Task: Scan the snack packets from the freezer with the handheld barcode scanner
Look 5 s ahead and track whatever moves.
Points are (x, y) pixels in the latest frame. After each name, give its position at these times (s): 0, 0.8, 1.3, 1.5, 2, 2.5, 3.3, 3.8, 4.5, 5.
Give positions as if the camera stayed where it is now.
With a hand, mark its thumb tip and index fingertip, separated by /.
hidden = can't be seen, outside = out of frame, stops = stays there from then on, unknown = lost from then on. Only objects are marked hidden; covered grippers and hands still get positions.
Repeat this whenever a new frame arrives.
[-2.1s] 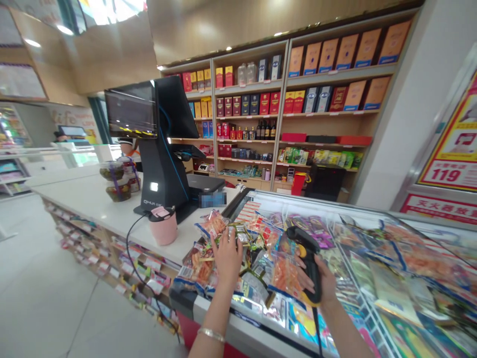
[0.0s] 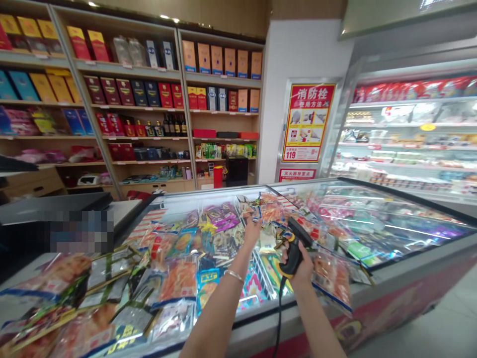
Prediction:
black and yellow barcode scanner: (295, 246) (289, 248) (288, 248) (288, 248) (290, 248) (231, 236) (189, 256) (192, 254) (196, 249) (249, 233)
orange snack packet with blue edge: (253, 213) (262, 210) (259, 210) (259, 211) (259, 208) (165, 189) (70, 266) (72, 265) (66, 265) (65, 271)
left hand: (263, 219)/(258, 218) (266, 221)/(258, 224) (259, 220)/(252, 223) (259, 220)/(251, 223) (258, 220)/(250, 222) (160, 213)/(150, 221) (97, 275)/(96, 264) (100, 275)/(98, 266) (97, 269)/(96, 262) (219, 225)/(219, 218)
right hand: (297, 242)/(291, 241) (292, 243)/(283, 243) (291, 244)/(282, 244) (291, 244)/(283, 244) (294, 245)/(285, 244) (234, 233)/(227, 234) (191, 249)/(186, 258) (192, 252)/(188, 259) (196, 253)/(193, 258) unknown

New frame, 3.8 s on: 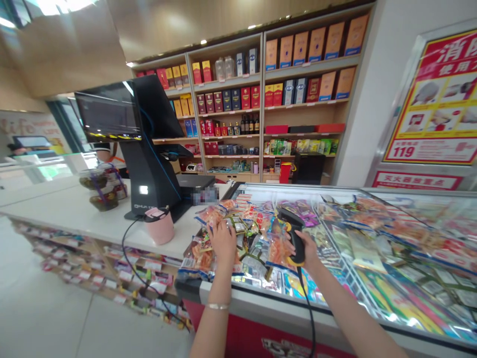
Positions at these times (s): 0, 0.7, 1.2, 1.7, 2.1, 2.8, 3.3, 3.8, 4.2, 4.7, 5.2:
black and yellow barcode scanner: (295, 234) (304, 230) (363, 233) (431, 237) (433, 239) (376, 216) (359, 225) (359, 225) (346, 223) (294, 226) (308, 216)
small orange snack packet: hidden hidden hidden (365, 215) (363, 214) (315, 186) (304, 187) (307, 186) (258, 192) (247, 205) (249, 201)
left hand: (230, 227)/(227, 221) (230, 222)/(227, 217) (321, 215)/(319, 209) (363, 217)/(348, 211) (371, 229)/(350, 213) (314, 199)/(310, 184) (305, 199)/(300, 184) (307, 199)/(303, 184) (263, 202)/(251, 190) (255, 211)/(243, 206) (250, 202)/(242, 195)

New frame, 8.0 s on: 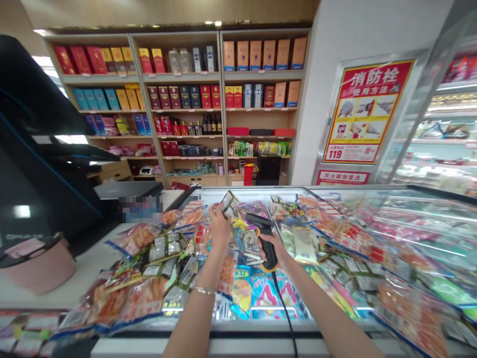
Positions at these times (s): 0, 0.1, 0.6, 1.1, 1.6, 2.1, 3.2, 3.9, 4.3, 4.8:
black and yellow barcode scanner: (265, 240) (267, 239) (271, 236) (253, 236) (228, 257) (243, 258) (425, 275) (376, 261) stops
green and silver snack packet: (229, 205) (229, 205) (228, 206) (179, 216) (156, 252) (153, 253) hidden hidden hidden hidden
clear packet of orange snacks: hidden hidden hidden hidden hidden hidden (341, 229) (299, 214) stops
left hand: (228, 218)/(224, 205) (229, 218)/(224, 205) (228, 218)/(224, 205) (181, 230)/(169, 216) (169, 268)/(162, 253) (169, 267)/(161, 250) (355, 250)/(347, 232) (289, 218)/(294, 212) (287, 217)/(293, 218) (287, 217)/(293, 216)
right hand: (261, 237)/(259, 238) (262, 236)/(262, 240) (268, 232)/(267, 242) (248, 236)/(249, 244) (226, 255)/(226, 266) (242, 259)/(238, 262) (424, 272)/(415, 276) (372, 257)/(364, 255) (372, 260)/(362, 257) (376, 260)/(367, 261)

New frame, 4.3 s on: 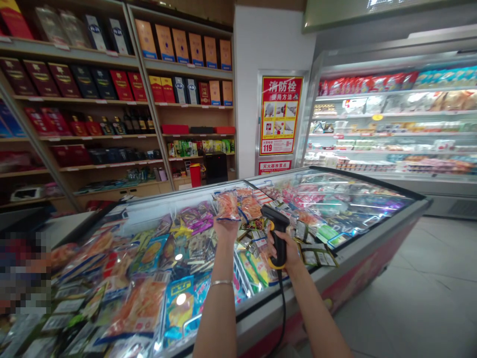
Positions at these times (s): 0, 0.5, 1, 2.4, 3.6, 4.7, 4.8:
black and yellow barcode scanner: (278, 234) (279, 234) (280, 235) (144, 291) (183, 280) (294, 231) (293, 230)
clear packet of orange snacks: (227, 207) (228, 210) (228, 210) (28, 303) outside stops
large orange snack packet with blue trim: (274, 272) (274, 272) (274, 272) (274, 272) (274, 272) (274, 272) (268, 256)
left hand: (220, 213)/(224, 213) (220, 214)/(224, 211) (220, 215)/(223, 211) (29, 338)/outside (25, 331)/outside (284, 263)/(267, 225) (283, 262)/(262, 223)
right hand: (276, 232)/(272, 232) (278, 231)/(275, 233) (277, 231)/(274, 234) (138, 292)/(137, 309) (177, 285)/(178, 281) (294, 230)/(292, 231) (293, 230)/(292, 232)

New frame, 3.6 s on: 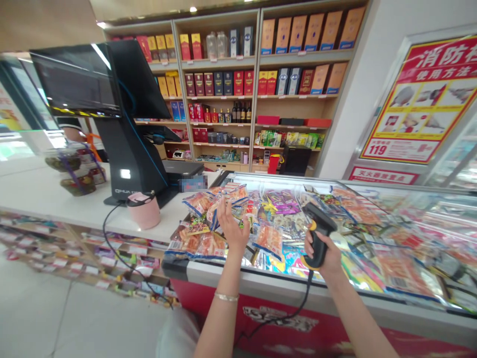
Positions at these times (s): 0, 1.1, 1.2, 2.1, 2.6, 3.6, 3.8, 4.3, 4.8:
black and yellow barcode scanner: (319, 234) (451, 254) (449, 253) (449, 255) (423, 244) (399, 241) (353, 226) (290, 220) (290, 221)
large orange snack packet with blue trim: (402, 271) (402, 271) (394, 261) (353, 218) (337, 200) (311, 187) (263, 189) (238, 204) (238, 204)
left hand: (244, 216)/(231, 201) (418, 278)/(396, 231) (415, 277)/(385, 228) unknown
right hand: (316, 234)/(312, 233) (452, 252)/(445, 253) (451, 252)/(443, 254) (449, 253)/(443, 260) (421, 241)/(410, 240) (399, 242)/(390, 242) (353, 227)/(346, 223) (288, 219)/(288, 225) (288, 219)/(288, 227)

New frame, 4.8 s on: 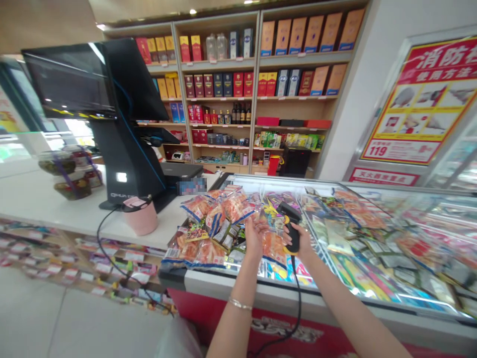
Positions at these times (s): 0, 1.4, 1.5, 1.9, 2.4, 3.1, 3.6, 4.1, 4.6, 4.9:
black and yellow barcode scanner: (292, 226) (465, 273) (462, 272) (447, 274) (445, 276) (446, 275) (446, 269) (345, 230) (298, 230) (298, 231)
green and silver snack packet: hidden (388, 245) (391, 242) (348, 210) (347, 206) (349, 206) (351, 205) (270, 186) (228, 204) (227, 211)
left hand: (250, 215)/(254, 218) (392, 263)/(385, 242) (390, 257)/(388, 239) (355, 222)/(351, 209) (356, 220)/(351, 206) (359, 221)/(353, 206) (362, 219)/(353, 204) (273, 198)/(264, 187) (239, 220)/(239, 211) (237, 221)/(236, 209)
right hand: (290, 224)/(290, 232) (461, 269)/(451, 275) (460, 269)/(448, 275) (448, 271)/(435, 270) (443, 272)/(428, 269) (445, 271)/(427, 264) (449, 269)/(438, 268) (346, 229)/(341, 230) (296, 227)/(296, 232) (296, 229)/(295, 230)

